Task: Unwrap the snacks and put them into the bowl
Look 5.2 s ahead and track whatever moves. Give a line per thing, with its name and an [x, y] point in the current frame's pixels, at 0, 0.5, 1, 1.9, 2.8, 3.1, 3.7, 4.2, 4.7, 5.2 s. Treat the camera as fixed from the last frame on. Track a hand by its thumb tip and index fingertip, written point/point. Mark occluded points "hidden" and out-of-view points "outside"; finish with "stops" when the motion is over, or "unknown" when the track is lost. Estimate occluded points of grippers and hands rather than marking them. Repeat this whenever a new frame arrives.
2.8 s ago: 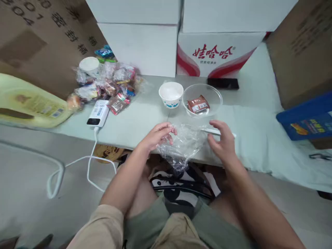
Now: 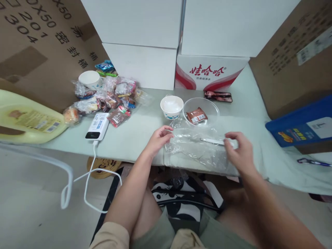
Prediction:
clear plastic wrap sheet: [197, 147] [187, 149] [193, 149] [195, 163] [197, 156] [199, 156] [200, 159] [197, 161] [200, 155] [196, 159]
left hand: [173, 136]/[172, 131] [167, 142]/[170, 133] [171, 150]/[165, 151] [171, 133]/[167, 128] [193, 142]/[179, 130] [199, 148]/[192, 144] [198, 148]/[196, 145] [197, 146]/[190, 139] [198, 154]/[184, 140] [197, 147]/[196, 145]
right hand: [226, 139]/[224, 137] [209, 152]/[206, 141] [220, 154]/[217, 155] [241, 165]/[211, 152] [207, 149]/[205, 152] [205, 151]/[203, 154] [211, 157]/[207, 159] [208, 151]/[203, 148] [210, 154]/[202, 150] [206, 152]/[201, 147]

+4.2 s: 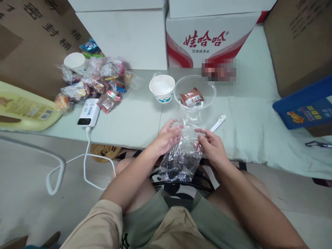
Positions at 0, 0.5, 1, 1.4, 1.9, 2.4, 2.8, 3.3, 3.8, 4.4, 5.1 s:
clear plastic wrap sheet: [184, 145] [186, 139] [184, 143] [186, 138] [183, 137] [187, 136] [173, 125] [171, 127] [170, 127] [178, 143] [186, 143]
left hand: [183, 129]/[179, 123] [181, 137]/[169, 123] [183, 131]/[185, 129] [181, 137]/[174, 133] [176, 125]/[170, 122] [181, 127]/[181, 127] [170, 119]/[164, 110] [161, 113]/[155, 108] [157, 113]/[151, 107] [175, 145]/[179, 129] [183, 138]/[183, 136]
right hand: [196, 134]/[194, 132] [196, 137]/[191, 134] [194, 136]/[191, 131] [198, 137]/[194, 132] [195, 136]/[192, 129] [197, 134]/[197, 126] [184, 152]/[178, 146] [187, 145]/[182, 146] [190, 150]/[183, 151] [185, 145]/[184, 145] [200, 135]/[197, 134]

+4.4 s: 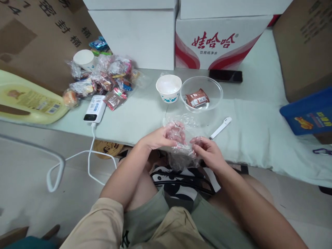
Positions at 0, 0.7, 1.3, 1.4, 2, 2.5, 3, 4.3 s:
clear plastic wrap sheet: [183, 143] [190, 143] [188, 142] [188, 140] [191, 137] [191, 130] [173, 110] [164, 89]
left hand: [181, 145]/[184, 129] [188, 137]/[188, 136] [183, 132]/[184, 128] [184, 132]/[182, 116] [189, 130]/[188, 131] [180, 131]/[176, 128] [168, 119]/[167, 105] [147, 111]/[150, 112]
right hand: [190, 145]/[189, 145] [205, 136]/[202, 135] [196, 141]/[205, 119] [197, 139]/[206, 119] [199, 135]/[200, 136] [197, 129]/[203, 123] [173, 118]/[176, 119] [161, 91]/[161, 92]

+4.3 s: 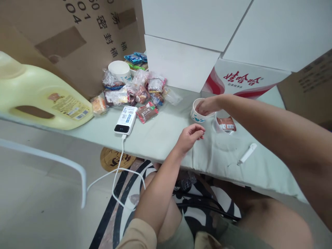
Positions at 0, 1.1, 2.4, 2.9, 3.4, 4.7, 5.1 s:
white craft knife: [247, 154] hidden [258, 150] [248, 154] [269, 149] [293, 150] [293, 150]
red snack packet: [147, 112] [152, 123] [214, 132] [215, 131] [215, 138] [221, 146] [223, 147]
clear plastic wrap sheet: [148, 111] [153, 122] [215, 133] [216, 133] [216, 139] [218, 145] [220, 157]
left hand: [205, 132]/[204, 132] [209, 149]/[209, 150] [226, 141]/[213, 129] [230, 141]/[213, 129] [224, 152]/[217, 137] [209, 143]/[208, 139] [216, 153]/[213, 160]
right hand: [196, 110]/[197, 111] [159, 125]/[154, 119] [254, 154]/[246, 152] [243, 158]/[235, 160] [250, 152]/[242, 145] [241, 154]/[240, 149] [239, 163]/[231, 160]

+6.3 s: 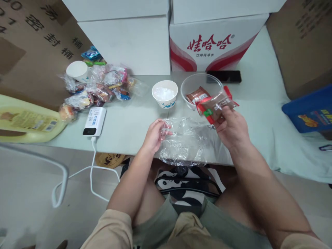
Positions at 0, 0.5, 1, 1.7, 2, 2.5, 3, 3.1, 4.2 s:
red snack packet: [216, 106] [203, 92] stops
clear plastic wrap sheet: [186, 141] [183, 143] [179, 140] [187, 142] [184, 139] [192, 161] [186, 136] [186, 136] [188, 143]
left hand: [167, 122]/[164, 125] [170, 124]/[167, 128] [167, 135]/[167, 129] [165, 142]/[162, 131] [162, 126]/[157, 119] [179, 130]/[179, 122] [184, 136]/[189, 132] [184, 136]/[188, 130] [179, 135]/[180, 136]
right hand: [223, 107]/[214, 107] [207, 123]/[204, 119] [193, 142]/[189, 134] [214, 130]/[216, 126] [212, 138]/[209, 131] [192, 152]/[194, 155] [193, 142]/[195, 130] [193, 141]/[196, 135] [201, 140]/[199, 126]

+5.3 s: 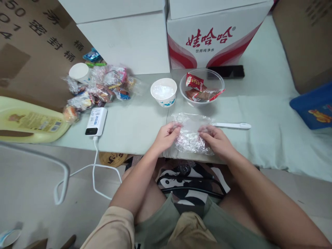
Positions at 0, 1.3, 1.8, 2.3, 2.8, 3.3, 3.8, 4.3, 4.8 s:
white craft knife: [231, 125] [231, 125] [231, 125] [231, 125] [231, 125] [231, 125] [225, 125] [196, 128] [222, 119]
clear plastic wrap sheet: [191, 134] [185, 131] [163, 92] [164, 88] stops
blue snack in plastic wrap: [122, 94] [122, 94] [122, 94] [122, 94] [125, 103] [201, 128] [182, 120] [175, 117] [188, 124]
left hand: [184, 130]/[181, 129] [179, 136]/[180, 133] [141, 128]/[145, 125] [151, 133]/[151, 134] [164, 139]/[164, 140] [182, 137]/[185, 123] [183, 124]/[178, 109] [175, 123]/[169, 107] [190, 136]/[189, 123]
right hand: [197, 135]/[197, 133] [181, 137]/[189, 126] [161, 87]/[159, 88] [147, 78]/[156, 81] [116, 111]/[114, 105] [199, 131]/[200, 121] [227, 127]/[225, 122] [199, 130]/[196, 128] [209, 128]/[207, 121]

